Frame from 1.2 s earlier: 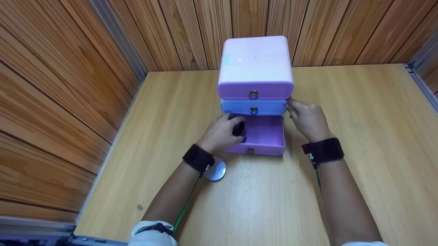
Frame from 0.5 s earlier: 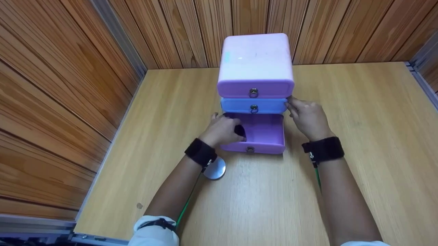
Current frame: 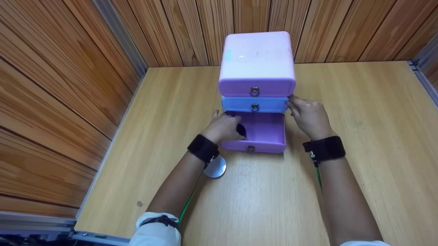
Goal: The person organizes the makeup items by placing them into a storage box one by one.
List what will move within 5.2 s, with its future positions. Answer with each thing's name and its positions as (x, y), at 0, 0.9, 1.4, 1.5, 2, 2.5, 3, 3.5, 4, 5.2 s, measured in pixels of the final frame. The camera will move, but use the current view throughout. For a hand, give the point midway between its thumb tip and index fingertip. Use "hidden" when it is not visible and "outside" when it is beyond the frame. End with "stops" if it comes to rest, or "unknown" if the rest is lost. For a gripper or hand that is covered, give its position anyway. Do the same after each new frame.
silver round compact: (214, 166) (214, 166) (214, 166) (214, 166) (214, 166) (216, 167) (216, 167) (227, 159) (249, 138) (272, 130)
left hand: (247, 133) (245, 130) (240, 135) (238, 139) (229, 159) (228, 167) (226, 170) (238, 161) (260, 140) (280, 137)

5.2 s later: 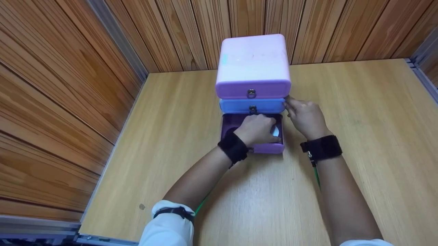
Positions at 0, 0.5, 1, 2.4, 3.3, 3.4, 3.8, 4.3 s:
black round compact: (233, 134) (233, 134) (233, 134) (233, 134) (235, 128) (236, 124) hidden hidden
purple drawer with ring pull: (252, 135) (252, 135) (252, 135) (252, 135) (252, 129) (252, 126) (252, 122) (252, 119)
left hand: (278, 137) (277, 140) (279, 141) (223, 148) (225, 142) (226, 138) (227, 127) (223, 124)
right hand: (286, 102) (285, 101) (286, 101) (289, 143) (286, 145) (286, 140) (285, 127) (287, 124)

